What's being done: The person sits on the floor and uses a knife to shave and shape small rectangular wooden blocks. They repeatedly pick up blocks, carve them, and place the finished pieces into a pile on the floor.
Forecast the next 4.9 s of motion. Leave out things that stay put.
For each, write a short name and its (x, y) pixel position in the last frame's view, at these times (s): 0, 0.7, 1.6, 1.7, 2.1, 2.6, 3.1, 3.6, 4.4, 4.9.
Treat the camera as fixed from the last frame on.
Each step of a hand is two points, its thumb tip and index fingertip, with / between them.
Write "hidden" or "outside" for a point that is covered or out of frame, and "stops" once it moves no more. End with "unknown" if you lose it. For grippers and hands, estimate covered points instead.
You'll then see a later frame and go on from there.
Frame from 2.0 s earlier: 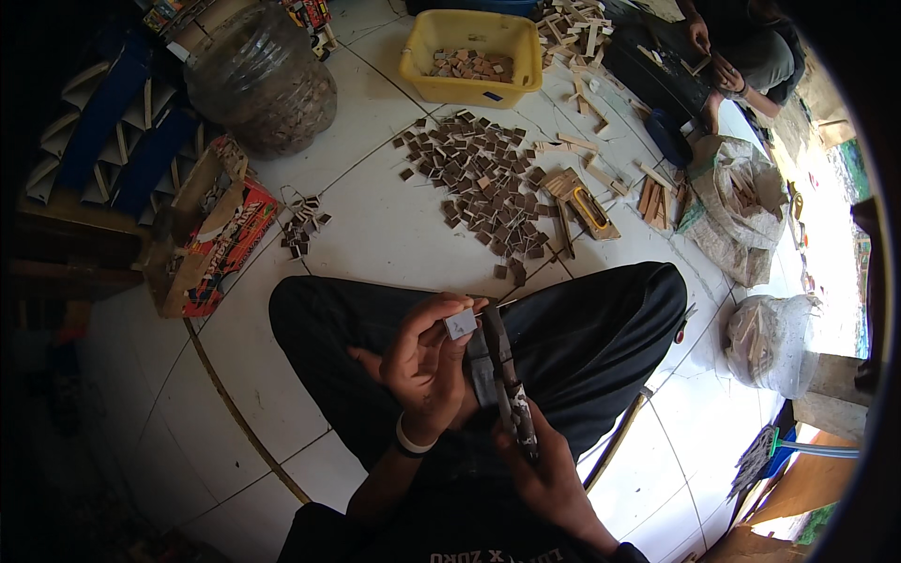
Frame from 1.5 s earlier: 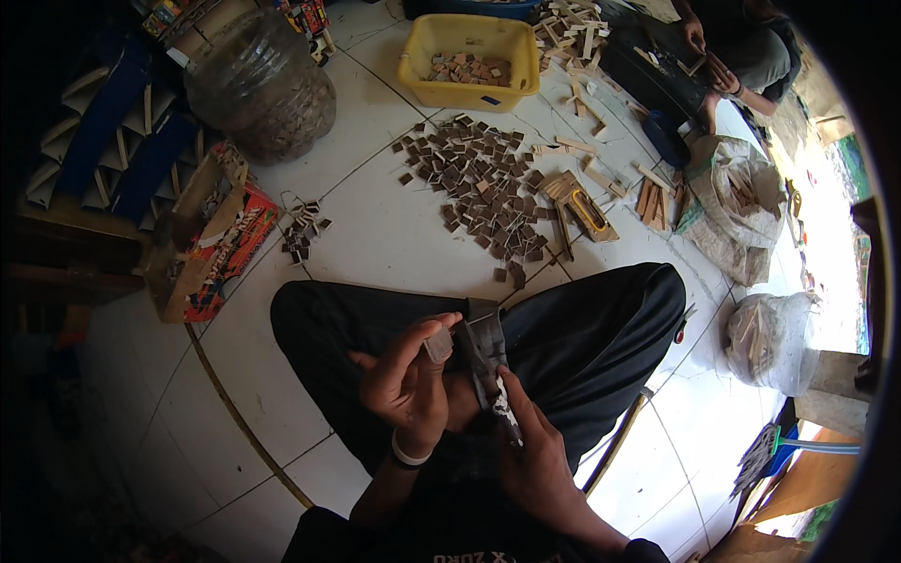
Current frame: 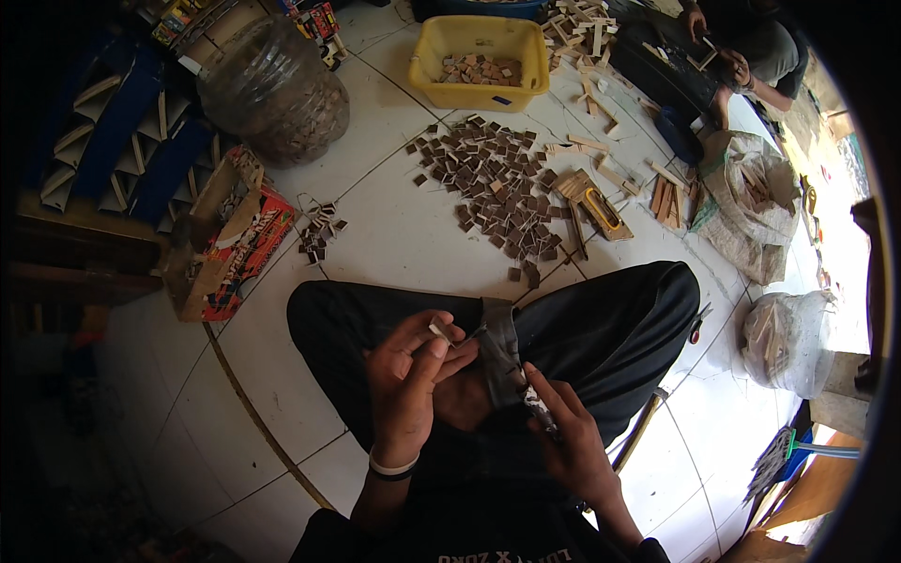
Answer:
metal pliers: (524, 388) (523, 391) (520, 392) (520, 392) (521, 394) (520, 395) (517, 397) (512, 398) (509, 403) (517, 412)
small square wooden block with wire: (439, 332) (446, 333) (444, 331) (443, 331) (445, 334) (446, 342) (441, 344) (435, 349) (432, 360) (456, 347)
left hand: (440, 338)/(446, 313) (446, 340)/(451, 316) (447, 339)/(453, 315) (446, 339)/(452, 316) (452, 344)/(450, 312) (465, 352)/(444, 310) (460, 352)/(433, 306) (456, 356)/(424, 310) (464, 353)/(447, 309) (478, 373)/(488, 320)
right hand: (535, 424)/(529, 365) (529, 430)/(528, 369) (534, 431)/(527, 373) (535, 430)/(528, 373) (537, 432)/(528, 374) (536, 433)/(529, 376) (532, 437)/(527, 377) (531, 440)/(522, 378) (530, 441)/(517, 380) (518, 452)/(511, 405)

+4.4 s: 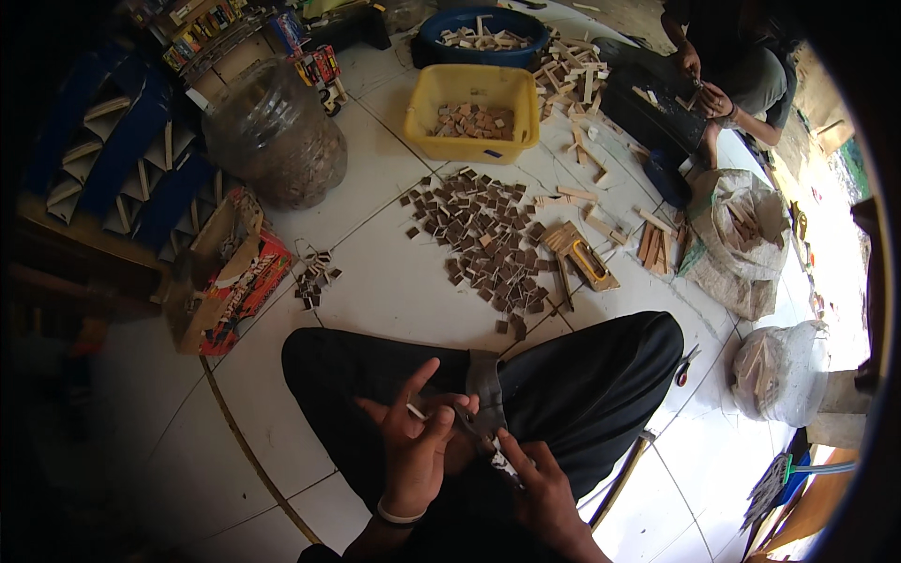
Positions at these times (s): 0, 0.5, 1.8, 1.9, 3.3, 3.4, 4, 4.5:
metal pliers: (493, 450) (500, 459) (508, 434) (508, 434) (509, 422) (526, 409) (603, 391) (581, 408)
small square wooden block with wire: (418, 411) (440, 400) (466, 389) (466, 389) (464, 406) (424, 368) hidden hidden
left hand: (447, 406)/(433, 363) (459, 425)/(472, 374) (462, 402)/(461, 373) (462, 402)/(462, 373) (454, 404)/(460, 382) (411, 369)/(412, 344) (436, 318)/(432, 305) (459, 295)/(450, 272)
right hand: (513, 486)/(500, 430) (501, 496)/(494, 453) (500, 483)/(505, 430) (500, 484)/(506, 430) (508, 455)/(515, 438) (522, 442)/(530, 422) (585, 415)/(586, 389) (560, 440)/(566, 411)

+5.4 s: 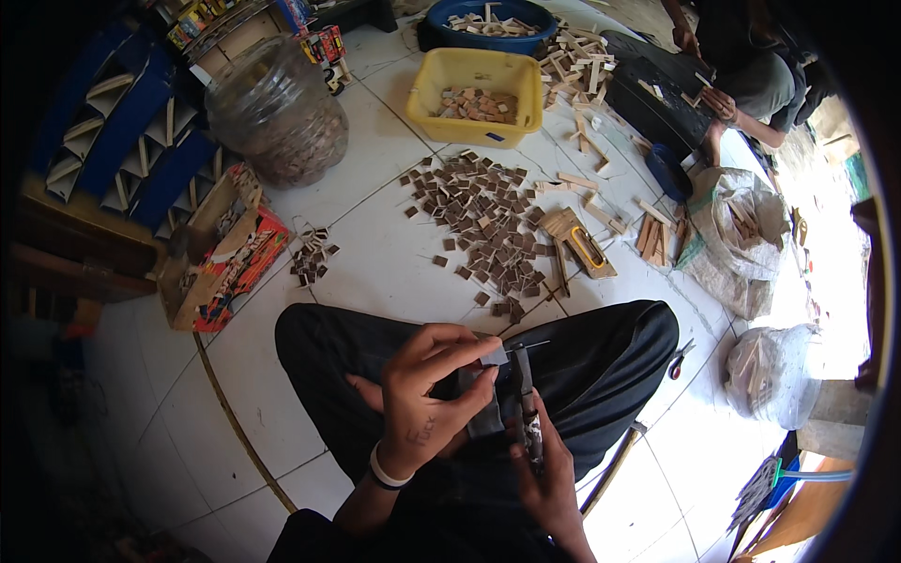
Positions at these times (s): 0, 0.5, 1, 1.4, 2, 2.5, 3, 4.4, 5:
metal pliers: (529, 405) (532, 407) (519, 407) (518, 407) (500, 397) (544, 393) (515, 416) (504, 420) (504, 439)
small square wooden block with wire: (493, 356) (498, 351) (488, 353) (483, 352) (468, 355) (431, 346) (446, 363) (439, 368) (453, 371)
left hand: (488, 373)/(495, 336) (497, 370)/(496, 325) (489, 369)/(481, 334) (484, 368)/(475, 334) (470, 359)/(465, 332) (431, 351)/(430, 325) (445, 366)/(447, 338) (479, 375)/(470, 326) (467, 400)/(475, 348)
right hand: (513, 447)/(531, 392) (508, 448)/(530, 393) (497, 451)/(518, 397) (496, 452)/(514, 398) (512, 436)/(518, 379) (538, 428)/(552, 372) (517, 445)/(521, 389) (504, 449)/(508, 397) (498, 479)/(494, 425)

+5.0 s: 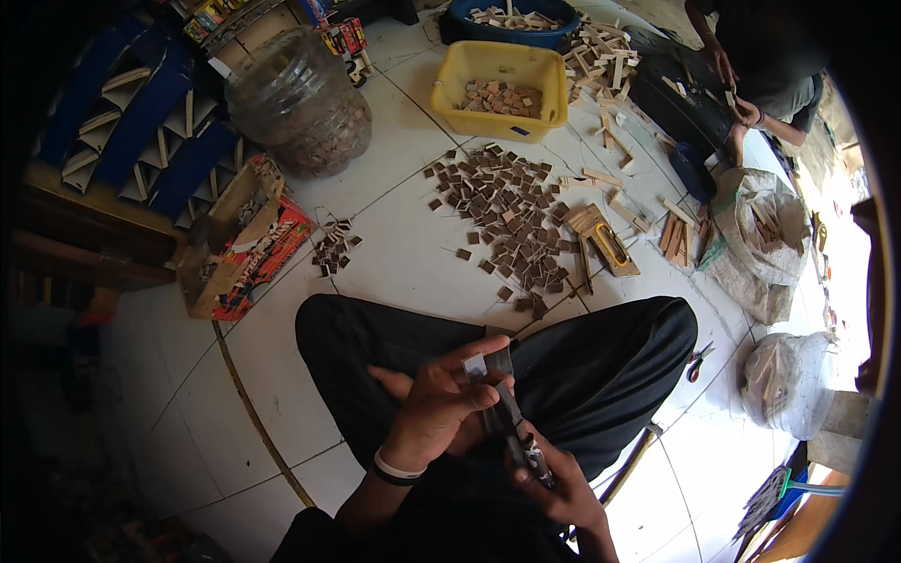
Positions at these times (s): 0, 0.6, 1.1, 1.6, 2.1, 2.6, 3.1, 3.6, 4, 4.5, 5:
metal pliers: (522, 436) (528, 414) (527, 415) (537, 422) (582, 384) (600, 383) (552, 391) (520, 400) (518, 397) (516, 395) (503, 382)
small square wooden block with wire: (474, 366) (491, 376) (496, 373) (505, 389) hidden hidden hidden hidden hidden hidden hidden
small square wooden block with wire: (463, 253) (463, 253) (463, 253) (463, 253) (463, 253) (465, 255) (466, 280) (477, 334) (477, 336) (471, 338) (466, 338)
left hand: (488, 396)/(497, 343) (497, 394)/(503, 352) (500, 391)/(507, 351) (510, 408)/(513, 366) (416, 323)/(409, 295) (465, 271)/(467, 247) (466, 291)/(466, 267) (482, 348)/(476, 317) (482, 348)/(475, 320) (479, 350)/(470, 322) (468, 344)/(466, 322)
right hand: (514, 476)/(513, 421) (516, 466)/(529, 406) (511, 465)/(527, 402) (501, 458)/(501, 456) (553, 415)/(556, 396) (574, 410)/(581, 383) (532, 429)/(532, 407) (503, 439)/(501, 424) (500, 437)/(499, 421) (499, 440)/(511, 398) (517, 428)/(526, 360)

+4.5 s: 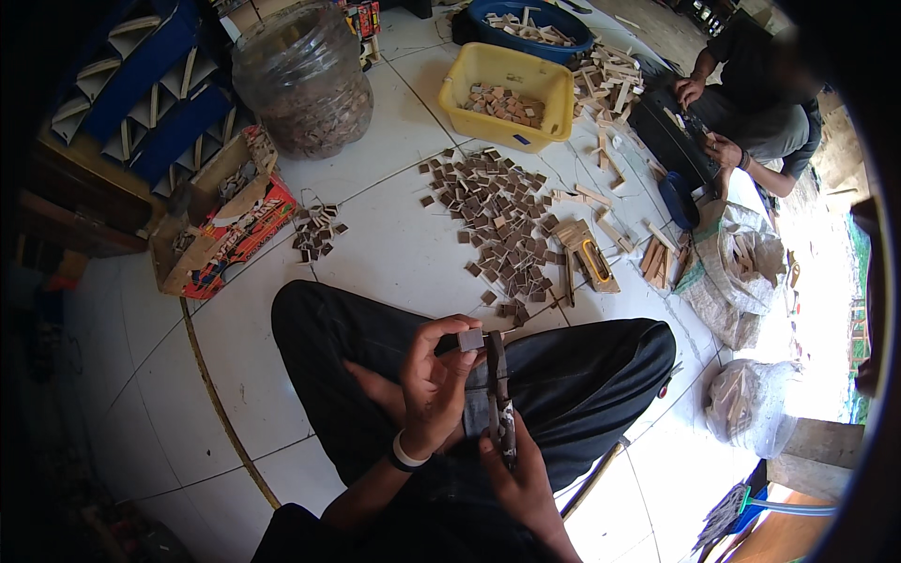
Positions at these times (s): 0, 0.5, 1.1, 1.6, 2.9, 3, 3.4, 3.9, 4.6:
metal pliers: (501, 400) (487, 386) (527, 381) (503, 399) (507, 410) (507, 410) (504, 409) (504, 429) (512, 429)
small square wooden block with wire: (470, 339) (462, 339) (438, 325) (449, 343) (451, 340) (451, 340) (446, 335) (440, 355) (449, 364)
left hand: (472, 352)/(465, 323) (459, 345)/(460, 323) (437, 330)/(439, 313) (445, 344)/(450, 326) unknown
right hand: (483, 444)/(495, 402) (496, 432)/(512, 366) (519, 419)/(546, 361) (499, 437)/(514, 374) (501, 446)/(515, 384) (501, 446)/(516, 383) (501, 443)/(513, 382) (497, 466)/(497, 406) (502, 474)/(509, 411)

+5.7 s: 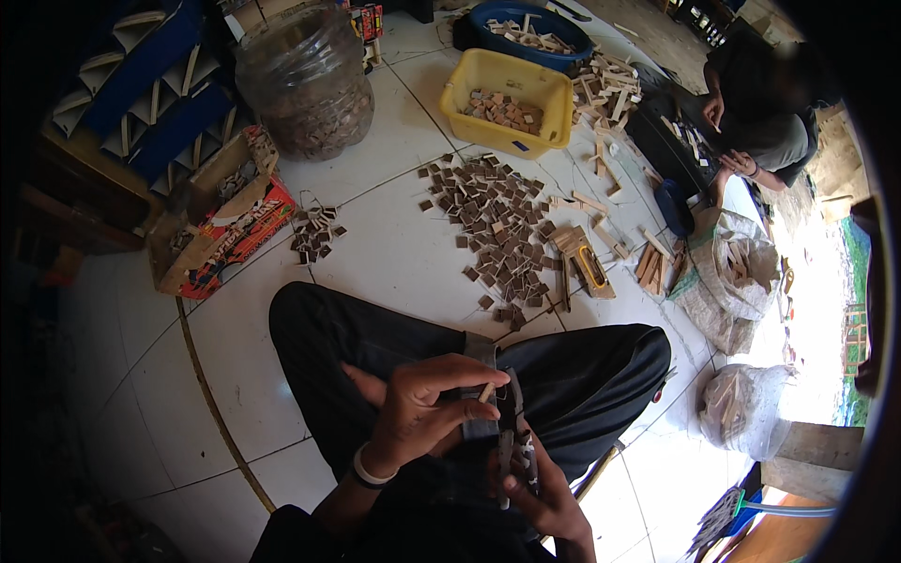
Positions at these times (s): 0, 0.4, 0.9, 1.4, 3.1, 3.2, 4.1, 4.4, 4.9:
metal pliers: (515, 436) (512, 439) (537, 386) (600, 361) (533, 385) (533, 385) (522, 393) (512, 399) (501, 395)
small square wooden block with wire: (487, 391) (486, 405) (453, 364) hidden (318, 163) stops
small square wooden block with wire: (470, 273) (470, 273) (470, 273) (470, 273) (494, 333) (494, 333) (483, 338) (482, 346) (470, 356)
left hand: (497, 417)/(503, 375) (492, 423)/(501, 390) (458, 381)/(462, 341) (386, 306)/(387, 290) (503, 346)/(504, 325) (504, 346)/(505, 324) (494, 350)/(499, 327) (500, 360)/(500, 312) (486, 362)/(481, 320)
right hand: (499, 482)/(507, 422) (482, 473)/(486, 462) (518, 414)/(532, 407) (592, 374)/(578, 354) (517, 427)/(530, 376) (517, 427)/(530, 377) (505, 434)/(521, 381) (491, 450)/(504, 392) (510, 436)/(516, 370)

